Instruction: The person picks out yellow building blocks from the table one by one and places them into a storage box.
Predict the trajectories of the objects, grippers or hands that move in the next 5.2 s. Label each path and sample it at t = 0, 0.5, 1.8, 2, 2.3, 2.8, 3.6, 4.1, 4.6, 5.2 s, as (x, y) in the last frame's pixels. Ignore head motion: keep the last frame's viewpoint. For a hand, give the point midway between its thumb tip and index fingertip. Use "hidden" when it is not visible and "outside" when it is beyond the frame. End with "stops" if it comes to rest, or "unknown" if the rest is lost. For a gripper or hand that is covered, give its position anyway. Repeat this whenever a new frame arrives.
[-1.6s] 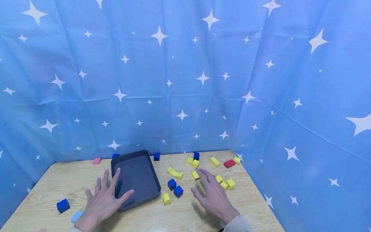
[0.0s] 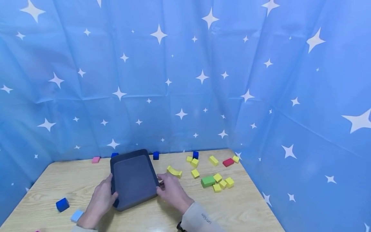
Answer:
dark gray tray: (134, 179) (134, 180) (133, 190) (134, 192) (134, 194) (136, 198) stops
left hand: (117, 183) (117, 185) (115, 196) (116, 197) (117, 201) (118, 205) (119, 206) (120, 194) (121, 190) (121, 191)
right hand: (161, 182) (161, 186) (159, 201) (159, 203) (160, 205) (161, 210) (162, 215) (163, 211) (167, 201) (169, 197)

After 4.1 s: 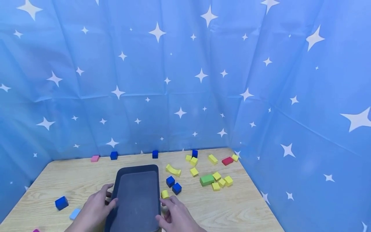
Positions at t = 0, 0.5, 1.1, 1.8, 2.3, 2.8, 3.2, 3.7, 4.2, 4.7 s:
yellow cylinder block: (165, 195) (165, 195) (164, 196) (164, 196) (164, 191) (154, 184) (147, 187) (152, 186) stops
right hand: (161, 210) (166, 199) (168, 196) (167, 197) (168, 190) (157, 185) (151, 188) (153, 186) (160, 178) (171, 172)

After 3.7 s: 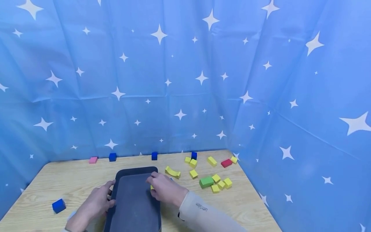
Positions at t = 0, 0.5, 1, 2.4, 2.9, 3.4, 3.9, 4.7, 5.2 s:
yellow arch block: (172, 173) (172, 173) (172, 173) (172, 173) (172, 173) (171, 171) (167, 168) (150, 172) (144, 177)
right hand: (153, 188) (160, 180) (170, 174) (181, 175) (181, 175) (180, 173) (176, 171) (159, 174) (153, 178)

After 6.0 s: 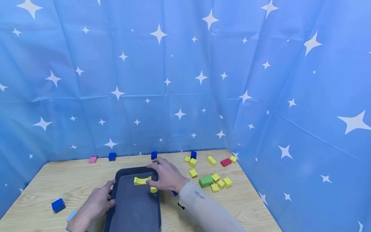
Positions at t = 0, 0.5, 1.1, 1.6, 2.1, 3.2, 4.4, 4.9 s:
yellow cube block: (192, 162) (192, 162) (192, 162) (192, 162) (191, 163) (191, 163) (178, 164) (167, 169)
right hand: (151, 174) (166, 166) (187, 162) (191, 163) (194, 164) (194, 164) (179, 164) (169, 170)

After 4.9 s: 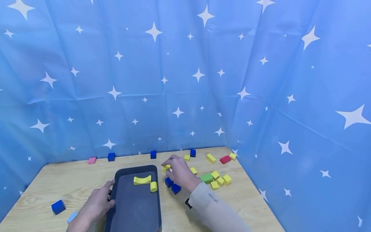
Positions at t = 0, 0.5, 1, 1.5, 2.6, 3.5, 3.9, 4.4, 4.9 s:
yellow cube block: (166, 168) (155, 175) (144, 185) (130, 197) (125, 209) stops
right hand: (168, 169) (157, 176) (146, 186) (131, 201) (135, 198) (172, 185) (189, 179) (210, 177) (221, 179)

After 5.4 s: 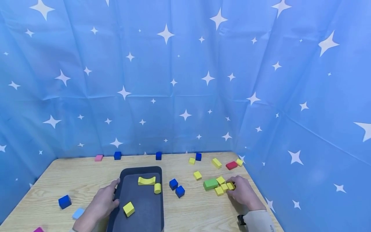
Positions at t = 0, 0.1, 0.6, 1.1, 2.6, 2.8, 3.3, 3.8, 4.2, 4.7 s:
yellow cube block: (231, 186) (231, 186) (230, 185) (232, 184) (210, 179) (206, 181) (192, 184) (169, 191) (155, 197) (148, 204)
right hand: (231, 188) (231, 188) (230, 188) (234, 184) (214, 180) (209, 182) (195, 185) (172, 191) (157, 198) (149, 204)

